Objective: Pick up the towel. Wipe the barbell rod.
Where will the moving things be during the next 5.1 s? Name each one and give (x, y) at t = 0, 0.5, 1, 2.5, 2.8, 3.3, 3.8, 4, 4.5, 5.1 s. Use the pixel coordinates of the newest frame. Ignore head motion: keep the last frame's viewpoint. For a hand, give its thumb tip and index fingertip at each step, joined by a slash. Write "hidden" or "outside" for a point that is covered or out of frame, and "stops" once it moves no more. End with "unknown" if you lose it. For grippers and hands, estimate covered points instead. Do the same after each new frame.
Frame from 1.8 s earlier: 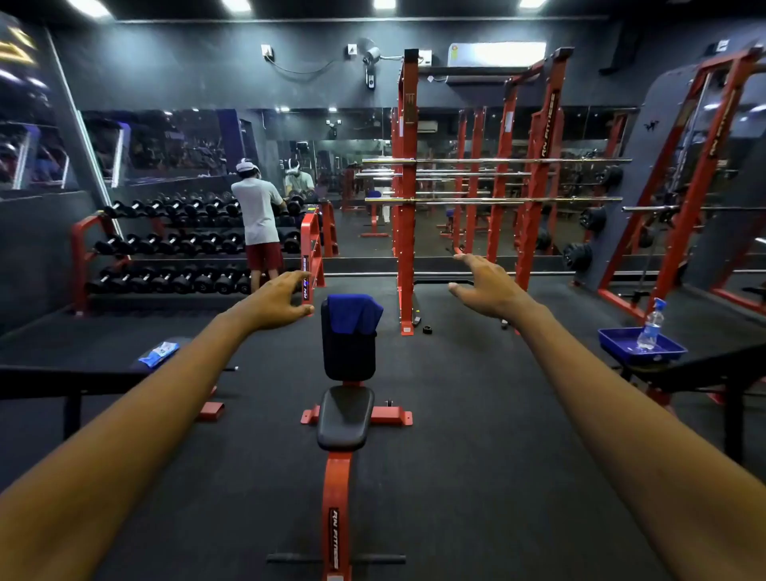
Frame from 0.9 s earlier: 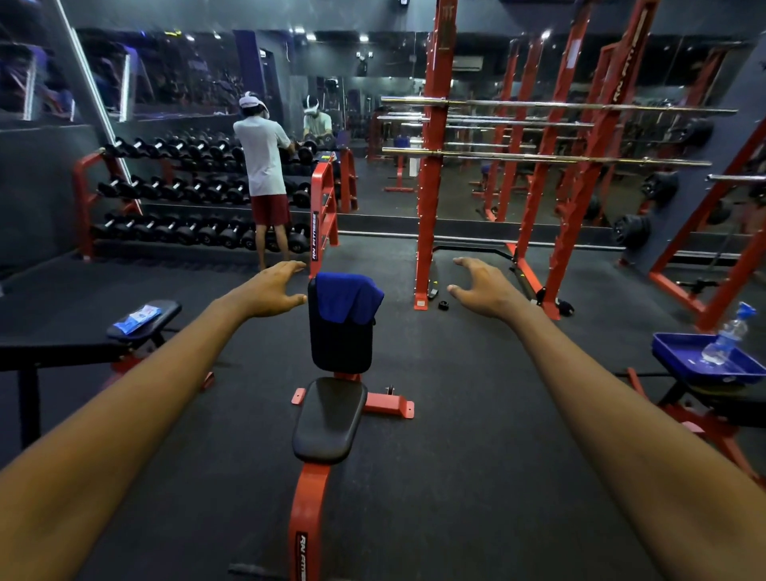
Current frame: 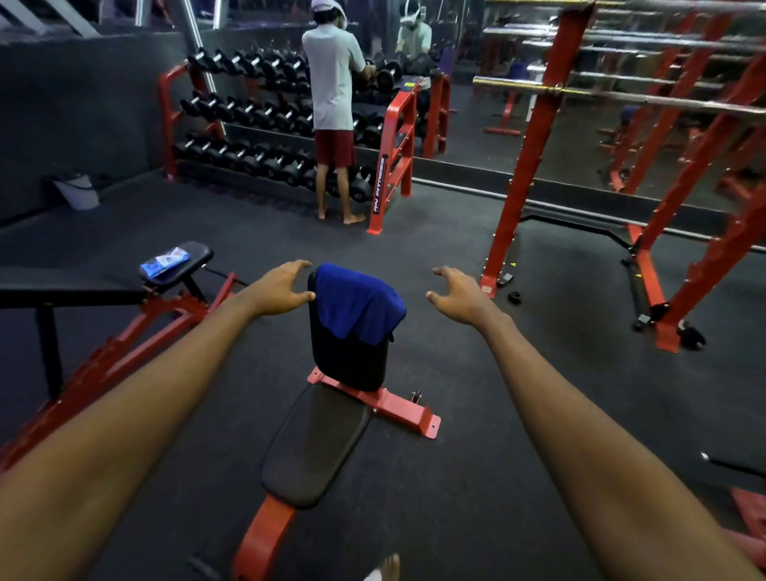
blue towel: (358, 303) (358, 303) (362, 302) (530, 218) (531, 203) (532, 185) (516, 163) (524, 143) (527, 129) (520, 136)
left hand: (313, 296)/(306, 264) (313, 272)/(305, 254) (326, 260)/(318, 246) (507, 206)/(509, 209) (508, 179)/(506, 183) (510, 169)/(511, 160) (498, 143)/(494, 145) (511, 124)/(507, 130) (530, 111)/(527, 113) (515, 105)/(513, 106)
right hand: (430, 297)/(438, 273) (403, 291)/(414, 292) (397, 286)/(399, 291) (565, 184)/(558, 185) (573, 168)/(559, 178) (573, 167)/(571, 161) (550, 148)/(551, 151) (549, 131)/(549, 135) (537, 116)/(532, 107) (527, 109)/(524, 113)

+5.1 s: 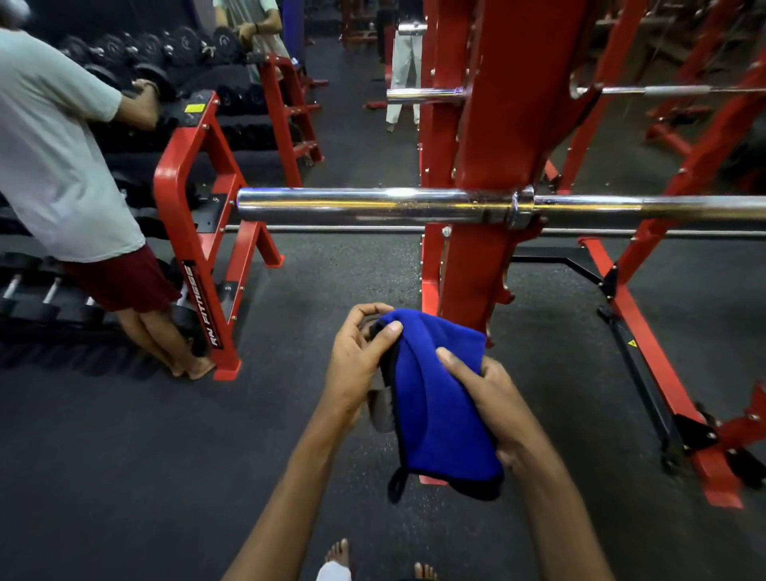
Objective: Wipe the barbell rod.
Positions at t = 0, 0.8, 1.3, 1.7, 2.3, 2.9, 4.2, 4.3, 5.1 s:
blue towel: (438, 401) (418, 204) (393, 202) (312, 182) (261, 198) (303, 193) (410, 203) (347, 192) (280, 196)
left hand: (392, 320)/(385, 310) (264, 190)/(278, 186) (247, 189)/(270, 187) (242, 194)/(268, 176) (195, 166)/(256, 178) (215, 173)/(264, 179) (256, 179)/(281, 185) (238, 194)/(265, 184) (236, 195)/(258, 176)
right hand: (439, 345)/(430, 346) (393, 182)/(421, 168) (392, 182)/(400, 158) (288, 184)/(314, 174) (250, 195)/(283, 185) (294, 195)/(321, 177) (394, 172)/(431, 170) (335, 181)/(371, 171) (265, 196)/(309, 182)

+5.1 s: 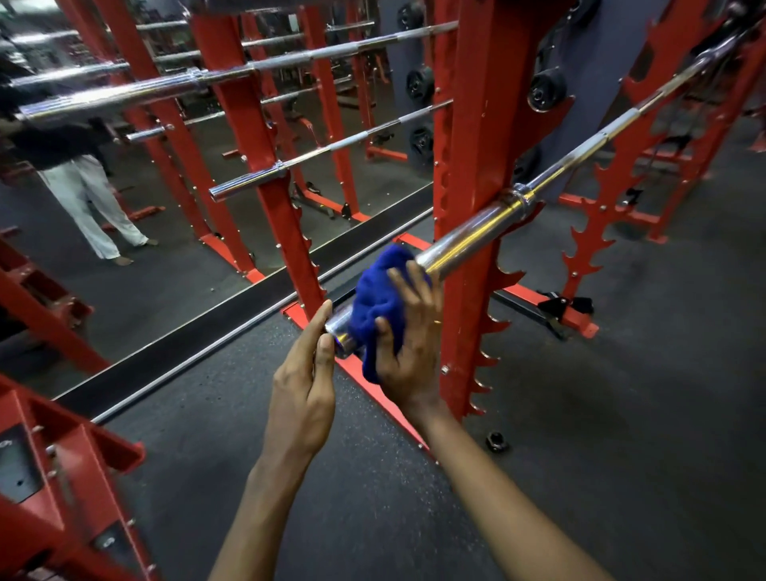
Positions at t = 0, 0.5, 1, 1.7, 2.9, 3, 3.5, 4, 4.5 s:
blue towel: (381, 303) (364, 351) (366, 368) (410, 283) (408, 296) (415, 277) (442, 256) (428, 292) (398, 323)
left hand: (329, 337)/(330, 302) (325, 342)/(322, 297) (312, 348)/(321, 313) (341, 343)/(336, 310) (362, 324)/(354, 290) (366, 323)/(353, 291) (391, 316)/(364, 285) (386, 303)/(367, 281) (384, 293)/(362, 268)
right hand: (376, 311)/(395, 271) (375, 295)/(334, 296) (369, 338)/(392, 317) (374, 253)/(392, 267) (389, 297)/(410, 267) (399, 270)/(412, 242) (418, 239)/(423, 237) (467, 258)/(441, 256) (443, 275)/(400, 270)

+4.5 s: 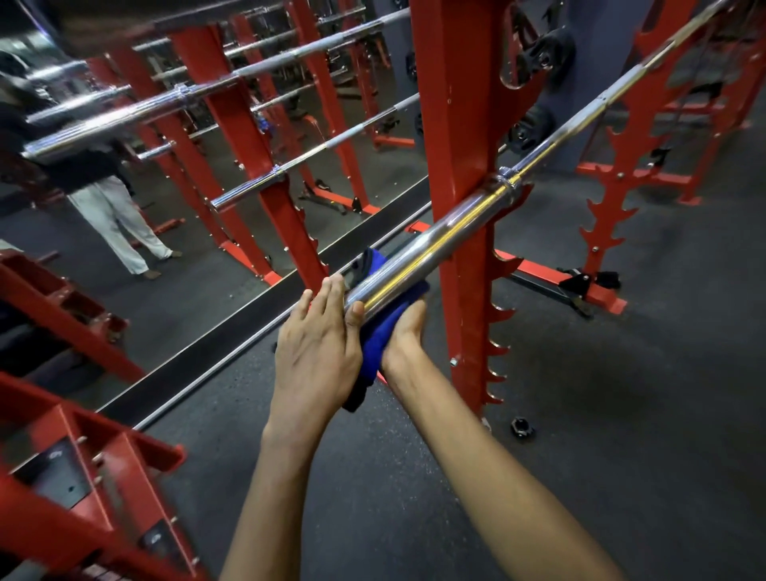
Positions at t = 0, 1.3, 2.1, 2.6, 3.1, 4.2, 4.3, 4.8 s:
blue towel: (383, 326) (462, 224) (475, 211) (482, 204) (512, 184) (546, 157) (544, 159) (541, 166)
left hand: (355, 301)/(337, 275) (400, 295)/(377, 253) unknown
right hand: (424, 274)/(381, 272) (450, 225)/(464, 194) unknown

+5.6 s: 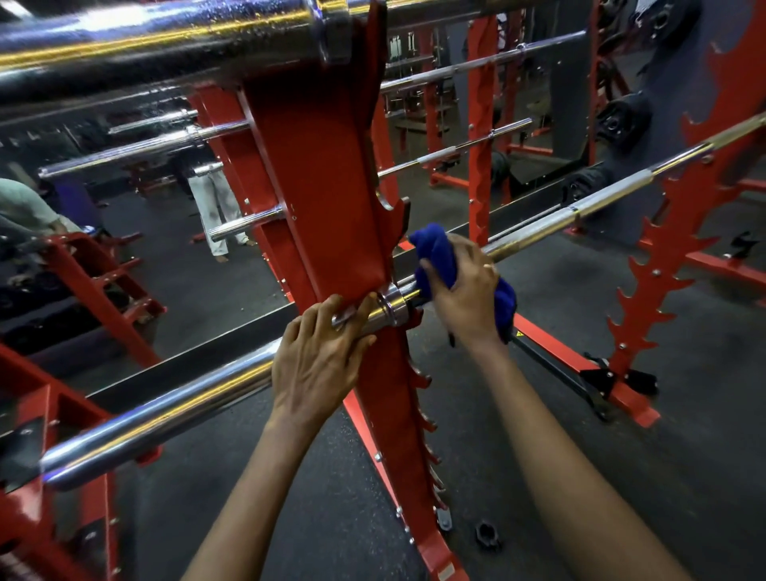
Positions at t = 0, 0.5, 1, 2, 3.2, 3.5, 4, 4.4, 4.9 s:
blue towel: (457, 278) (486, 269) (495, 260) (478, 279) (565, 224) (558, 229) (501, 263) (558, 240) (560, 228)
left hand: (365, 334)/(359, 293) (380, 331)/(364, 295) (413, 322)/(395, 276) (421, 314)/(407, 280) (472, 279)/(455, 259) (473, 278)/(456, 257) (479, 260)/(451, 237) (481, 260)/(475, 226) (500, 258)/(482, 234)
right hand: (435, 252)/(454, 230) (430, 257)/(429, 242) (456, 244)/(462, 239) (458, 260)/(479, 243) (535, 207)/(534, 201) (534, 218)/(546, 194) (543, 235)/(507, 222) (533, 241)/(550, 222) (534, 213)/(538, 211)

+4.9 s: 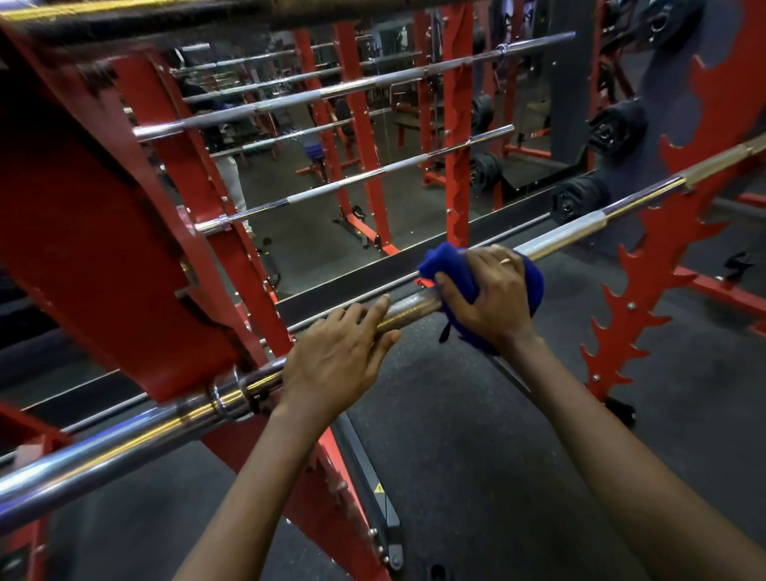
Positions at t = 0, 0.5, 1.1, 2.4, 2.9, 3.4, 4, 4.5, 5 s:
blue towel: (476, 290) (501, 271) (476, 313) (510, 269) (538, 248) (496, 286) (569, 230) (591, 225) (582, 225)
left hand: (393, 330)/(380, 294) (397, 323)/(384, 295) (400, 312)/(397, 280) (417, 319)/(437, 274) (435, 310)/(440, 269) (454, 292)/(450, 255) (507, 276)/(496, 243) (516, 270)/(524, 230) (521, 273)/(533, 233)
right hand: (444, 271)/(455, 265) (493, 256)/(523, 248) (505, 276)/(499, 279) (489, 249)/(505, 245) (534, 220)/(558, 224) (532, 246)/(501, 237) (542, 215)/(557, 203) (578, 199)/(582, 209) (567, 209)/(577, 204)

